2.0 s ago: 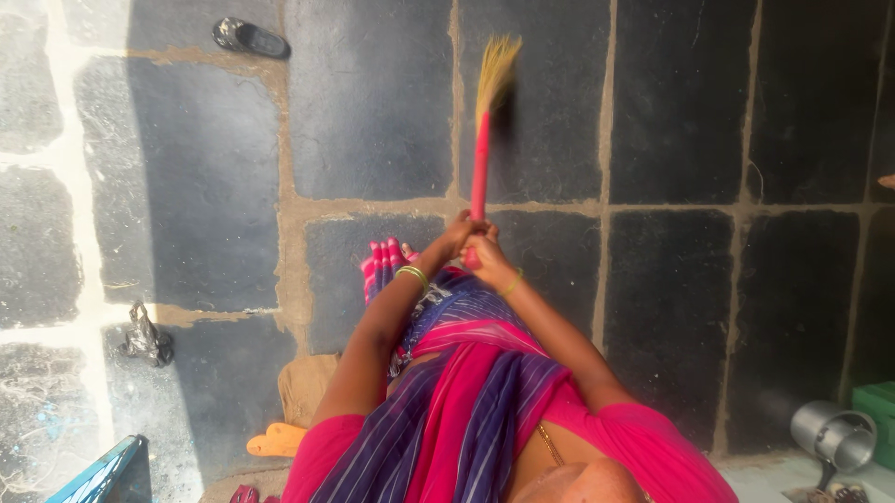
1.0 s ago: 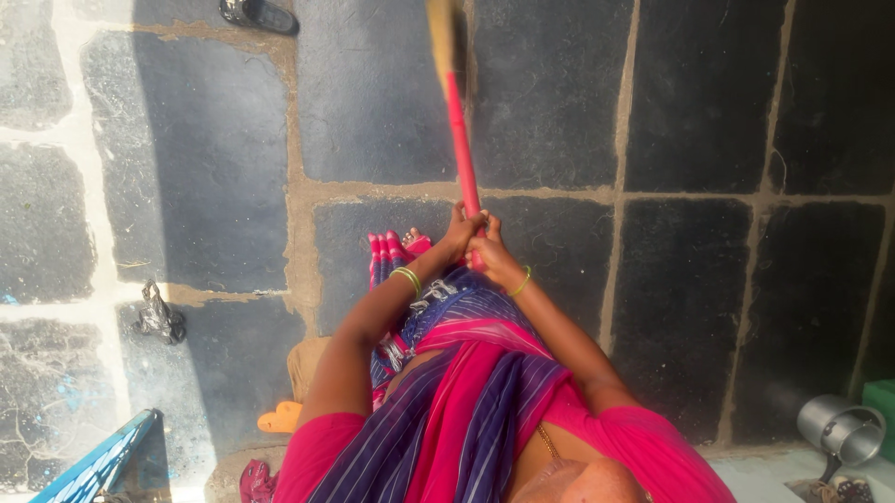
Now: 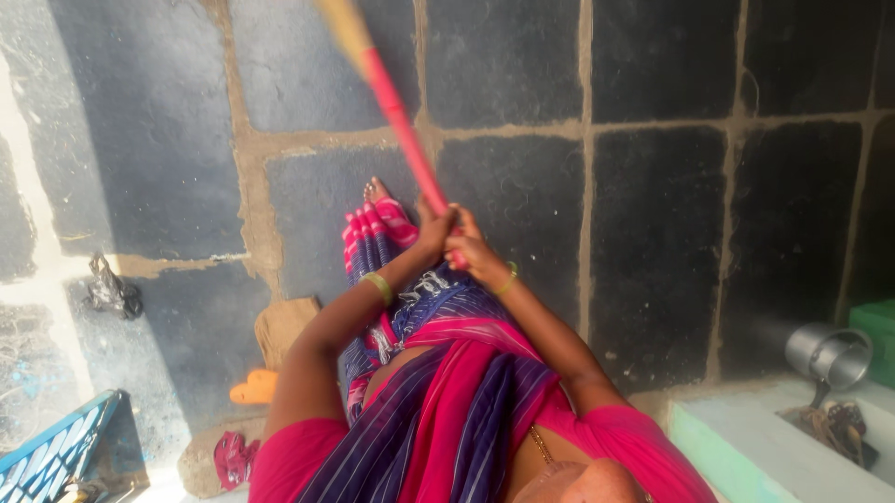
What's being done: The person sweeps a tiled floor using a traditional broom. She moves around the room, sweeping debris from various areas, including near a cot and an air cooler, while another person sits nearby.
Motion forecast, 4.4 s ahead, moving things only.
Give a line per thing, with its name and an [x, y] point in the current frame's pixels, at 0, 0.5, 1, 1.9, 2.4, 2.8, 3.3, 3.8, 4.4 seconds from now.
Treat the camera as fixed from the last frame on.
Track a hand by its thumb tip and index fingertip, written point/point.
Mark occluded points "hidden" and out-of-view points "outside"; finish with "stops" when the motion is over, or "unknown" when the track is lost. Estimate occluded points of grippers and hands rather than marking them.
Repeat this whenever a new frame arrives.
grass broom with pink handle: [393, 109] [431, 194] [380, 188] [269, 259] [337, 260] [237, 289] [240, 237] [262, 203] [241, 81]
left hand: [452, 206]/[426, 192] [448, 270]/[433, 258] [439, 271]/[425, 262] [314, 312]/[320, 308] [366, 320]/[373, 326] [285, 324]/[296, 331] [318, 291]/[311, 288] [302, 257]/[311, 265] [333, 170]/[324, 174]
right hand: [446, 243]/[452, 206] [432, 299]/[442, 264] [440, 313]/[441, 271] [316, 354]/[314, 312] [339, 380]/[358, 341] [277, 386]/[287, 340] [305, 364]/[315, 319] [296, 312]/[306, 271] [318, 226]/[327, 184]

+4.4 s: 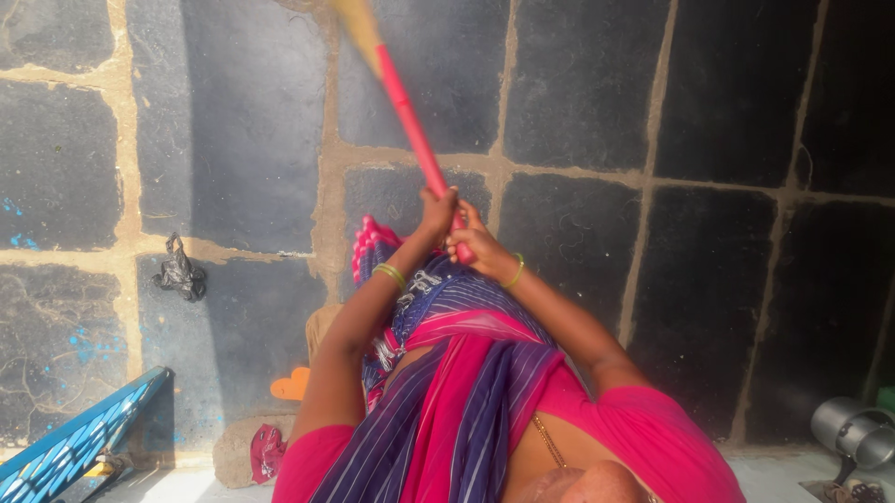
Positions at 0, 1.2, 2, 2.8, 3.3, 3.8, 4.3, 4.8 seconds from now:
grass broom with pink handle: [400, 101] [379, 4] [190, 6] outside outside outside outside [139, 63]
left hand: [453, 188]/[439, 190] [412, 116]/[400, 113] [293, 79]/[280, 90] outside outside outside outside [249, 52]/[258, 74]
right hand: [450, 238]/[457, 201] [373, 147]/[396, 121] [281, 99]/[282, 72] outside outside outside outside [272, 62]/[241, 51]

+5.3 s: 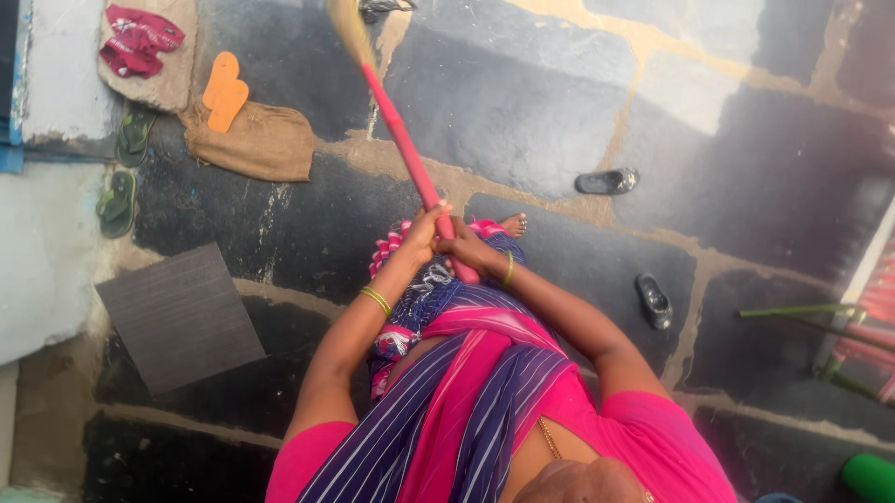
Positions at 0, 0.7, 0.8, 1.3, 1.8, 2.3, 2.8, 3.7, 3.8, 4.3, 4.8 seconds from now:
grass broom with pink handle: [392, 119] [442, 68] [445, 72] [455, 163] [533, 41] [520, 162] [592, 39] outside outside [359, 59] outside
left hand: [442, 203]/[442, 204] [469, 162]/[468, 154] [480, 179]/[474, 167] [530, 188]/[538, 191] [558, 142]/[556, 145] [607, 190]/[615, 199] [614, 147]/[604, 143] [560, 95]/[559, 98] [545, 91]/[541, 89] [455, 92]/[456, 103] [484, 34]/[478, 38]
right hand: [436, 249]/[439, 225] [462, 175]/[467, 157] [473, 192]/[478, 170] [529, 203]/[518, 193] [551, 158]/[559, 129] [604, 206]/[594, 202] [605, 168]/[611, 133] [543, 102]/[555, 87] [528, 101]/[543, 74] [449, 106]/[442, 102] [460, 42]/[478, 26]

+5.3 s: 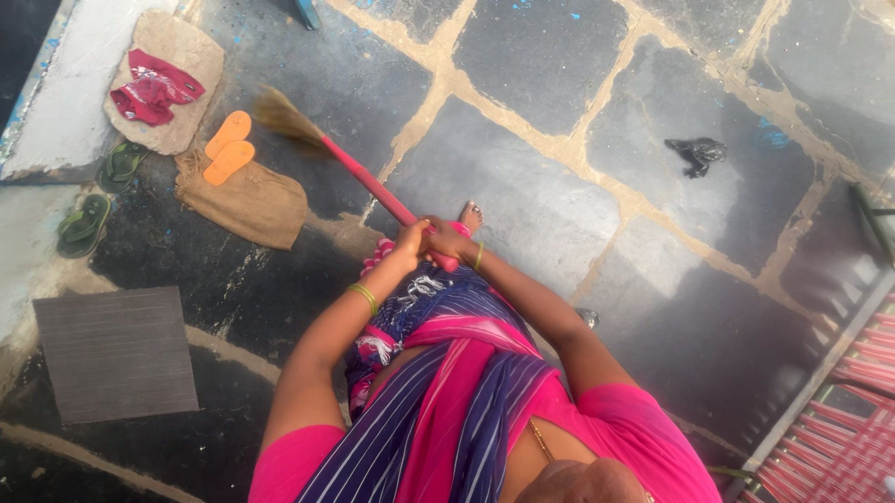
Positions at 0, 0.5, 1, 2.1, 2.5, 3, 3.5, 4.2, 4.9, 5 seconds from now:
grass broom with pink handle: [354, 168] [519, 73] [496, 70] outside outside [569, 18] [638, 1] [625, 15] [624, 77] [635, 68]
left hand: [428, 217]/[431, 223] [521, 147]/[510, 138] [526, 171]/[515, 162] [516, 47]/[509, 45] [577, 55]/[575, 57] [549, 109]/[542, 105] [570, 89]/[570, 76] [555, 94]/[557, 83] [582, 159]/[570, 168] [578, 144]/[571, 151]
right hand: [417, 242]/[414, 219] [505, 158]/[503, 150] [516, 185]/[517, 164] [506, 48]/[501, 48] [566, 48]/[562, 51] [542, 107]/[539, 104] [567, 79]/[583, 81] [543, 88]/[566, 94] [566, 151]/[578, 150] [561, 141]/[587, 140]

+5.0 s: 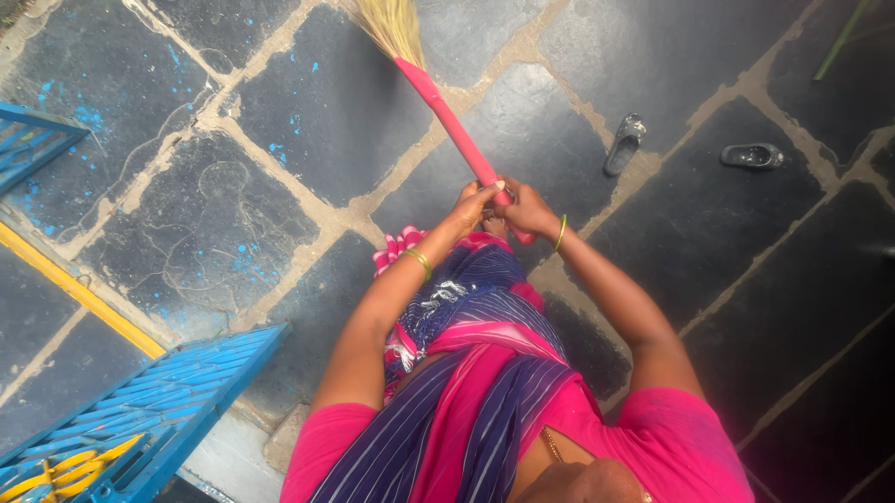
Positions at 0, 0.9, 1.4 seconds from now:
grass broom with pink handle: [438, 106] [451, 115] [508, 184]
left hand: [499, 185]/[498, 184] [501, 216]/[500, 215] [522, 299]/[516, 281]
right hand: [496, 210]/[498, 176] [495, 242]/[503, 211] [516, 326]/[530, 287]

